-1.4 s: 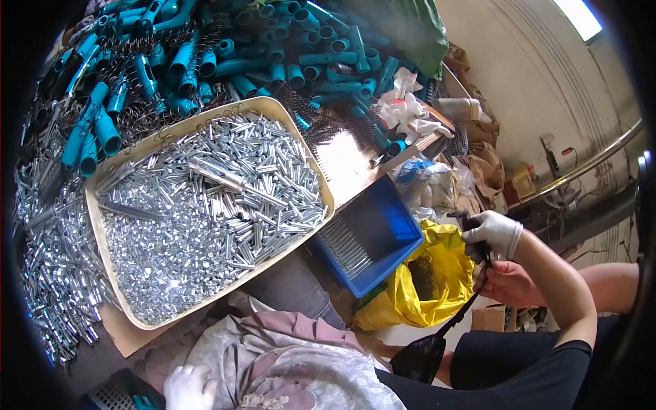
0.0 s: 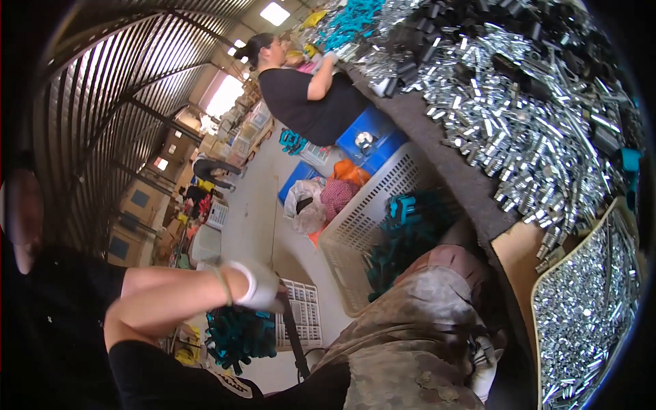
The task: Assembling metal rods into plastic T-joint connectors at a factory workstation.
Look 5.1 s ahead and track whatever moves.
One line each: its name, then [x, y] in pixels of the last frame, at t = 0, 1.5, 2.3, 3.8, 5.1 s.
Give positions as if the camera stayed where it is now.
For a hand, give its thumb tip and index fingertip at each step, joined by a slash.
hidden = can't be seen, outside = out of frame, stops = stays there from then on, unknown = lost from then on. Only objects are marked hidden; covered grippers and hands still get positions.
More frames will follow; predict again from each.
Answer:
left hand: [283, 307]/[281, 296] [432, 351]/[441, 343] [428, 357]/[440, 344] [511, 293]/[531, 297] [492, 267]/[500, 286]
right hand: [494, 360]/[490, 357] [450, 370]/[452, 362] [443, 375]/[446, 367] unknown

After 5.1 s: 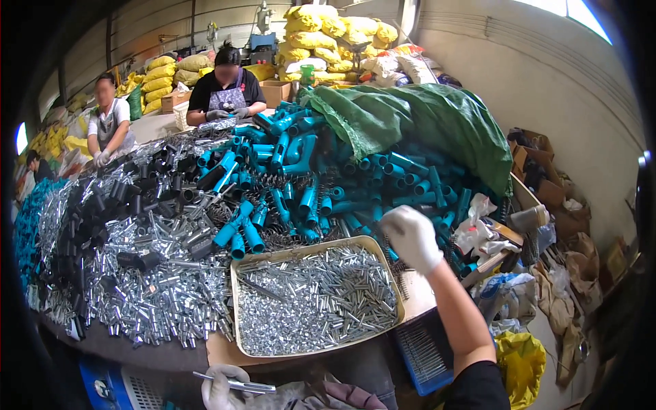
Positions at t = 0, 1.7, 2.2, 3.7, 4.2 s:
slotted metal plunger rod: [238, 384] [212, 376] [203, 387] [266, 394] [286, 401]
metal sleeve tube: hidden hidden hidden [321, 382] [308, 396]
left hand: [218, 372]/[237, 372] [183, 367]/[207, 364] [176, 384]/[198, 377] [249, 399]/[259, 381] [310, 405]/[299, 385]
right hand: [387, 231]/[384, 226] [198, 204]/[198, 205] [205, 214]/[207, 208] [326, 383]/[305, 369] [307, 398]/[297, 386]

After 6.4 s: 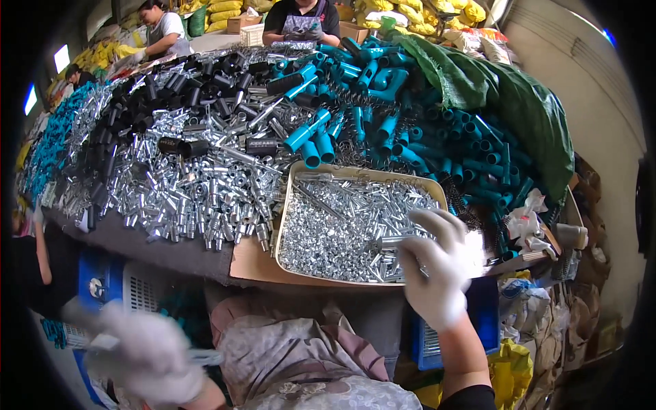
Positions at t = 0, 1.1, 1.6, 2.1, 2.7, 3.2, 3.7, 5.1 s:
slotted metal plunger rod: [164, 355] [249, 270] [336, 338] [305, 336] [316, 339] [308, 339] [301, 342] [273, 345]
metal sleeve tube: [203, 357] [294, 281] [354, 338] [322, 330] [333, 333] [330, 331] [321, 334] [297, 334]
thin metal rod: hidden hidden hidden hidden hidden hidden [437, 330] [348, 320]
left hand: [109, 344]/[107, 314] [198, 239]/[208, 214] [334, 343]/[331, 330] [306, 341]/[307, 328] [331, 350]/[312, 334] [322, 348]/[315, 330] [313, 353]/[307, 334] [286, 355]/[277, 333]
right hand: [402, 251]/[406, 244] [329, 310]/[337, 278] [361, 350]/[354, 327] [430, 317]/[427, 316] [409, 321]/[409, 322] [422, 322]/[419, 322] [454, 318]/[456, 313] [362, 323]/[355, 320]

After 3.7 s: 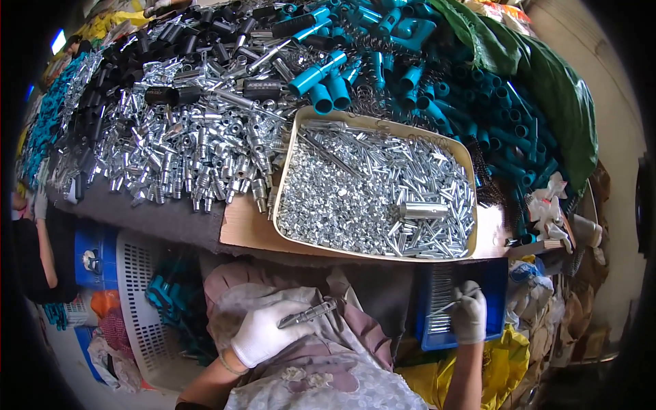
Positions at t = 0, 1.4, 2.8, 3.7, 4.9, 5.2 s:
slotted metal plunger rod: [297, 319] [266, 323] [284, 328] [290, 325] [289, 331] [286, 333]
metal sleeve tube: [320, 310] [292, 312] [312, 316] [308, 319] stops
thin metal rod: [443, 309] [349, 295] [333, 307] [327, 316] hidden hidden
left hand: [310, 332]/[304, 310] [280, 335]/[270, 311] [297, 335]/[288, 318] [295, 338]/[291, 324] [297, 338]/[289, 324] [291, 341]/[287, 331]
right hand: [462, 297]/[464, 291] [365, 300]/[358, 295] [351, 324]/[339, 312] [342, 302]/[325, 296] [338, 305]/[327, 304] [339, 303]/[330, 303]

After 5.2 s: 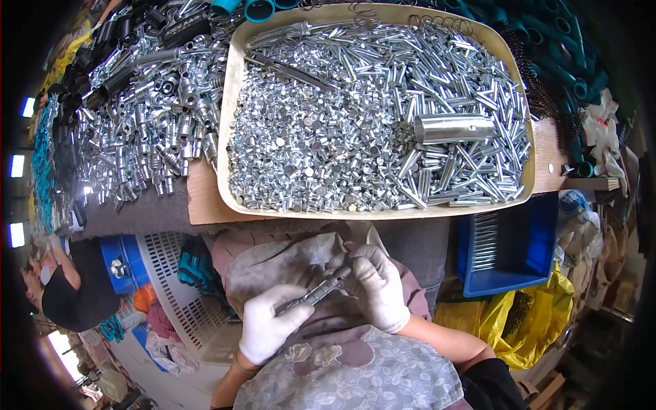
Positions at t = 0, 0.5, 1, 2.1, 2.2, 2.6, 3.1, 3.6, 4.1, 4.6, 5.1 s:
slotted metal plunger rod: [302, 300] [310, 300] [310, 301] [313, 306] [311, 308] [315, 304] [315, 303] [303, 297] [315, 292] [281, 282] [280, 288]
metal sleeve tube: [330, 283] [331, 285] [331, 285] [338, 282] [339, 283] [333, 284] [332, 286] [329, 278] [337, 277] [307, 261] [314, 265]
left hand: [308, 310]/[303, 297] [305, 311]/[307, 301] [305, 307]/[308, 299] [321, 320]/[326, 288] [324, 325]/[327, 287] [306, 311]/[322, 288] [320, 319]/[321, 285] [315, 305]/[307, 280] [319, 302]/[310, 289] [283, 284]/[280, 267] [295, 292]/[288, 276]
right hand: [358, 259]/[350, 257] [357, 260]/[350, 265] [353, 259]/[347, 265] [362, 265]/[349, 263] [361, 266]/[347, 266] [349, 261]/[345, 268] [346, 266]/[344, 271] [345, 264]/[341, 266] [356, 260]/[350, 263] [439, 255]/[439, 215] [576, 90]/[573, 87]

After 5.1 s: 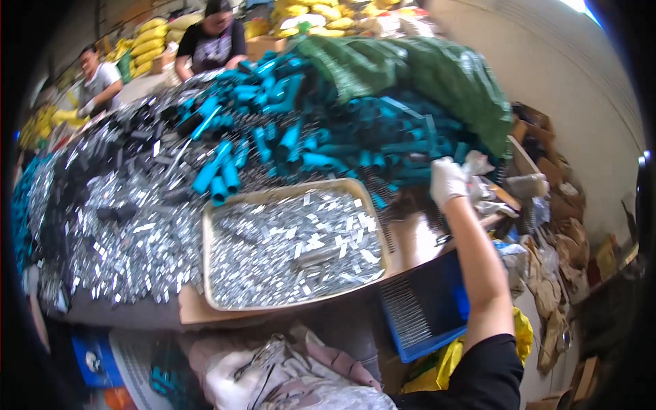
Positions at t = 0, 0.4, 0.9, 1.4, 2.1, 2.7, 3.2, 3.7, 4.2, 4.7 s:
slotted metal plunger rod: [246, 367] [244, 367] [260, 382] [264, 390] hidden hidden hidden hidden hidden hidden
teal plastic T-joint housing: hidden [371, 271] [299, 365] [294, 379] [273, 365] [288, 365] [276, 374] [280, 377] [282, 374] [287, 371]
left hand: [257, 370]/[250, 359] [260, 369]/[250, 353] [272, 389]/[260, 370] [284, 400]/[274, 378] [278, 380]/[273, 357] [286, 382]/[276, 358] [284, 383]/[274, 359] [286, 387]/[280, 364] stops
right hand: [441, 173]/[439, 172] [401, 266]/[399, 258] [313, 373]/[305, 353] [301, 379]/[303, 370] [281, 364]/[288, 355] [342, 264]/[342, 261] [298, 372]/[288, 366] [300, 374]/[295, 365] [300, 365]/[296, 360] [299, 372]/[297, 357]

